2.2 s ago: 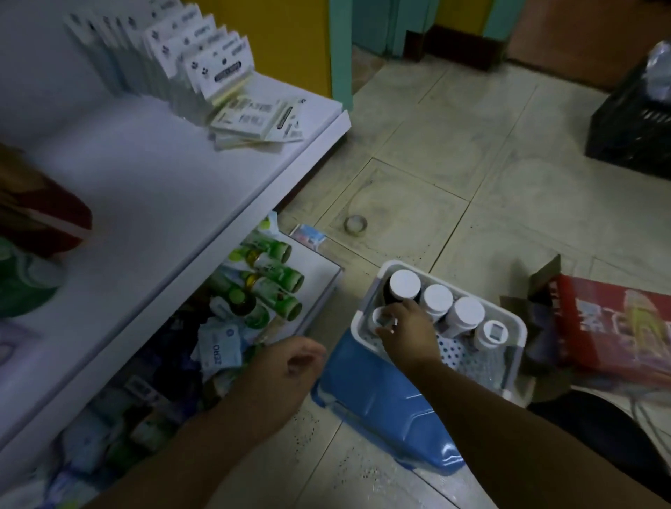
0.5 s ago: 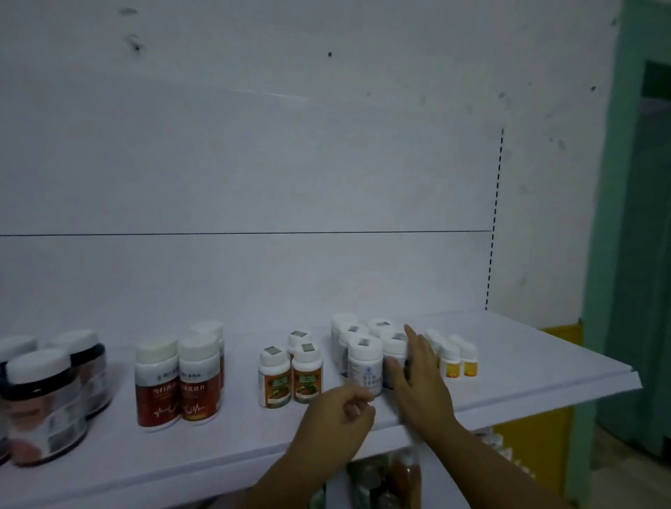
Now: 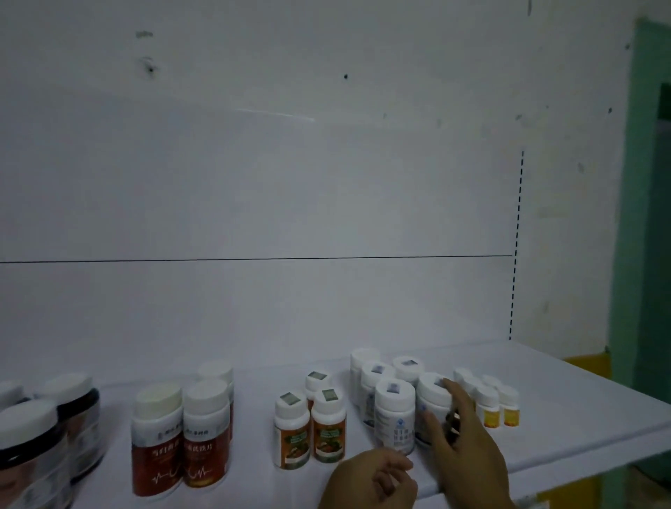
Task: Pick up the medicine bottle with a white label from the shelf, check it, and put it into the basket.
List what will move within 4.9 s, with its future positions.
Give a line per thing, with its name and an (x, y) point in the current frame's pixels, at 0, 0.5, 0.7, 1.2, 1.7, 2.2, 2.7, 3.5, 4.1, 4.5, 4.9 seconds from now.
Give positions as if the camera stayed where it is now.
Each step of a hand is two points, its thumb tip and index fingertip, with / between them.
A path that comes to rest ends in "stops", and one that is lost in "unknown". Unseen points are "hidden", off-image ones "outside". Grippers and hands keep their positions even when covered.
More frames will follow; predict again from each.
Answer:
medicine bottle with white label: (433, 407) (465, 406) (443, 419) (419, 446) (431, 452) (453, 450) (430, 437) (435, 417) (438, 404) (436, 397) (436, 397)
medicine bottle with white label: (394, 416) (394, 416) (394, 416) (394, 416) (394, 416) (394, 416) (394, 416) (394, 416) (394, 416) (404, 415) (427, 406)
left hand: (391, 432)/(389, 423) (376, 435)/(391, 428) (403, 442)/(416, 433) (380, 439)/(417, 443) (418, 474)/(415, 433) (446, 478)/(415, 431) (437, 494)/(400, 435) (459, 452)/(424, 415) (417, 443)/(401, 412) (414, 396)/(398, 366) (412, 370)/(414, 367)
right hand: (419, 411)/(435, 379) (459, 400)/(481, 377) (444, 415)/(455, 388) (441, 402)/(437, 411) (442, 389)/(435, 400) (449, 405)/(445, 395) (438, 405)/(433, 383) (442, 388)/(425, 388) (432, 401)/(435, 368) (428, 395)/(440, 364) (448, 407)/(446, 402)

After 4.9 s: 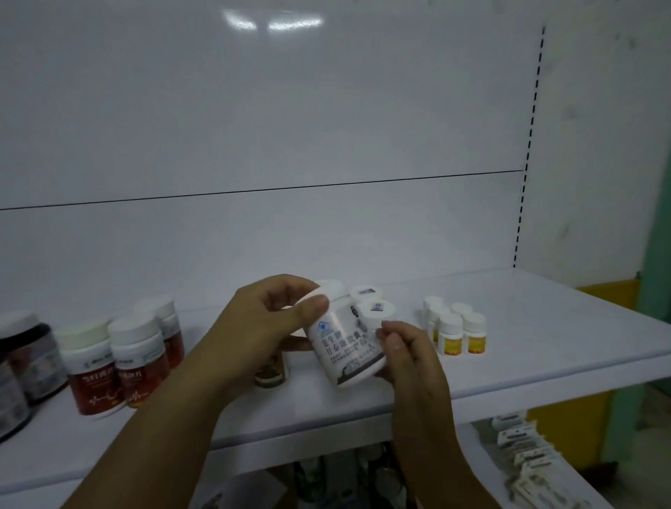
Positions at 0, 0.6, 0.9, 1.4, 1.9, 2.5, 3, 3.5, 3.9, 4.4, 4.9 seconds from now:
medicine bottle with white label: (342, 335) (322, 355) (297, 357) (292, 349) (286, 341) (282, 357) (305, 342) (286, 332) (254, 348) stops
medicine bottle with white label: (365, 294) (365, 294) (365, 294) (365, 294) (365, 294) (365, 294) (365, 294) (365, 294) (360, 290) (332, 285) (296, 316)
left hand: (324, 298)/(330, 294) (319, 319)/(313, 302) (299, 315)/(308, 302) (296, 308)/(296, 290) (303, 320)/(299, 288) (334, 369)/(334, 316) (352, 357)/(324, 318) (359, 355)/(312, 308) (355, 355)/(310, 302) (289, 305)/(317, 307) (295, 338)/(284, 313)
right hand: (372, 336)/(372, 331) (327, 362)/(339, 333) (322, 344)/(306, 338) (325, 337)/(319, 325) (337, 335)/(338, 314) (349, 373)/(347, 296) (381, 309)/(379, 276) (366, 286)/(364, 273) (350, 300)/(353, 281) (338, 236)/(335, 251) (289, 269)/(302, 287)

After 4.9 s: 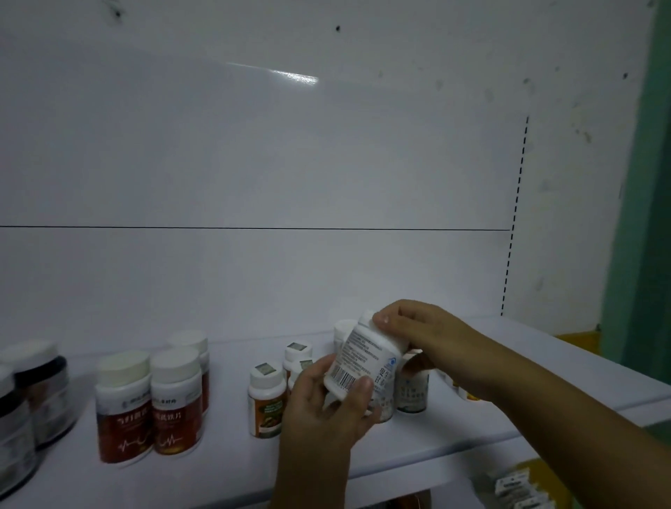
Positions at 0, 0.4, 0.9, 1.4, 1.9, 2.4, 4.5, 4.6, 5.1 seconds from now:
medicine bottle with white label: (365, 359) (369, 363) (370, 364) (384, 375) (389, 368) (408, 364) hidden hidden hidden
medicine bottle with white label: (357, 345) (357, 345) (357, 345) (357, 345) (357, 345) (357, 345) (374, 363) (368, 363) (374, 359)
left hand: (366, 380)/(344, 355) (359, 383)/(354, 356) (388, 418)/(349, 362) (403, 436)/(359, 381) (441, 428)/(379, 356) (426, 420)/(380, 359) (352, 376)/(357, 353) (337, 375)/(355, 360) (348, 377)/(367, 362)
right hand: (379, 316)/(365, 330) (370, 319)/(366, 325) (383, 327)/(376, 326) (399, 366)/(388, 332) (403, 336)/(384, 327) (434, 325)/(417, 312) (389, 299)/(380, 329) (396, 313)/(378, 331) (415, 326)/(398, 324)

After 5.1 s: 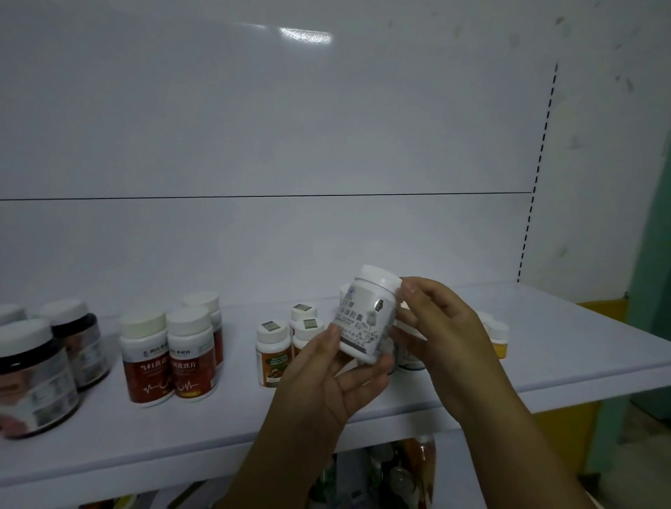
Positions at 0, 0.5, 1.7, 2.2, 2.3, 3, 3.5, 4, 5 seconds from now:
medicine bottle with white label: (367, 314) (360, 321) (353, 350) (361, 343) (366, 339) (364, 283) (361, 309) stops
medicine bottle with white label: (349, 294) (349, 294) (349, 294) (349, 294) (349, 294) (349, 294) (349, 294) (345, 285) (380, 310)
left hand: (338, 329)/(362, 318) (345, 336)/(361, 319) (394, 367)/(336, 314) (398, 398)/(349, 333) (387, 375)/(355, 326) (403, 348)/(340, 301) (408, 354)/(360, 308) (393, 340)/(340, 291) (371, 340)/(383, 324)
right hand: (404, 281)/(390, 281) (392, 302)/(378, 282) (379, 321)/(354, 316) (376, 362)/(369, 302) (360, 348)/(363, 304) (355, 265)/(361, 256) (355, 300)/(358, 290) (337, 269)/(351, 261) (390, 298)/(384, 277)

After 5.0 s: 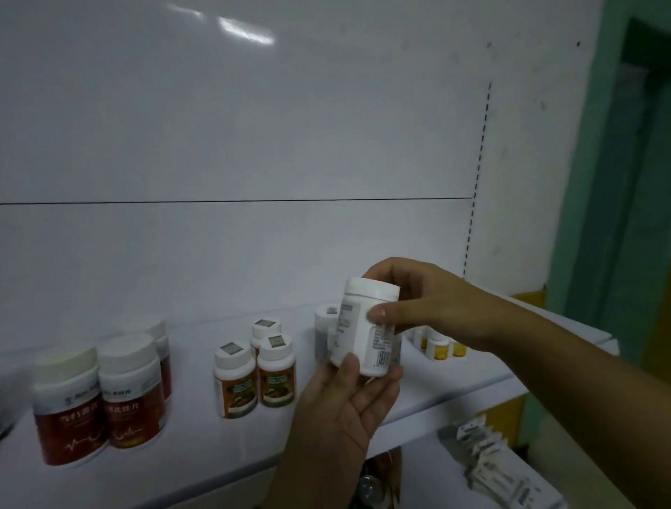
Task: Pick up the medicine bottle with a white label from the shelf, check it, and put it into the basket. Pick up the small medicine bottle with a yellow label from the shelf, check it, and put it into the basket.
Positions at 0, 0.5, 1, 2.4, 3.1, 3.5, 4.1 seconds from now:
medicine bottle with white label: (365, 325) (609, 486) outside hidden hidden hidden hidden
small bottle with yellow label: (458, 347) (458, 347) (458, 347) (458, 347) (461, 343) (463, 341) (466, 395)
left hand: (354, 357)/(362, 338) (575, 508)/(580, 483) outside outside (458, 447)/(441, 380) (452, 424)/(449, 368) (439, 395)/(446, 387)
right hand: (369, 310)/(361, 288) (639, 485)/(621, 448) outside outside (453, 372)/(448, 332) (470, 335)/(467, 320) (466, 376)/(457, 373)

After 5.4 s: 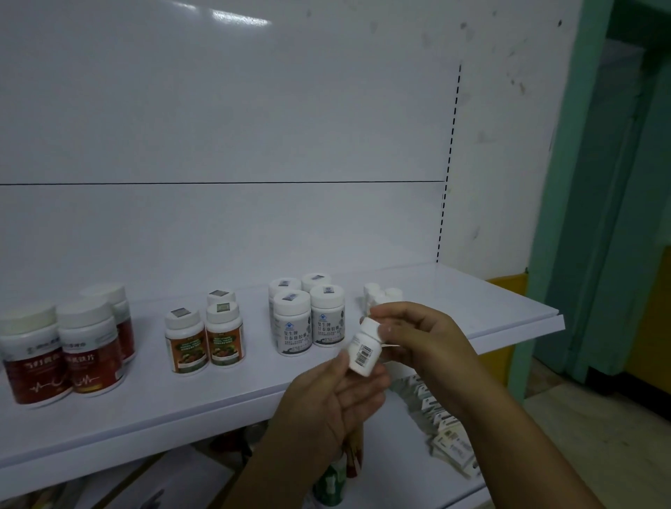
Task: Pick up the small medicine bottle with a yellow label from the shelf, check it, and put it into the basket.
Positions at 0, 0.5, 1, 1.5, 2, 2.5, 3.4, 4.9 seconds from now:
small bottle with yellow label: (366, 347) (363, 338) (410, 315) (409, 308) stops
small bottle with yellow label: (383, 313) (383, 313) (383, 313) (383, 313) (385, 319) (403, 317) (395, 333) (381, 313)
left hand: (349, 352)/(370, 355) (356, 354)/(351, 331) (403, 349)/(386, 320) (393, 298)/(397, 273) (396, 302)/(393, 292) (407, 297)/(411, 296) (400, 314)/(398, 307) (398, 320)/(384, 302)
right hand: (377, 329)/(367, 317) (382, 315)/(368, 309) (407, 321)/(412, 294) (402, 313)/(406, 296) (405, 314)/(417, 293) (414, 313)/(389, 334) (425, 343)/(386, 329) (426, 292)/(422, 292)

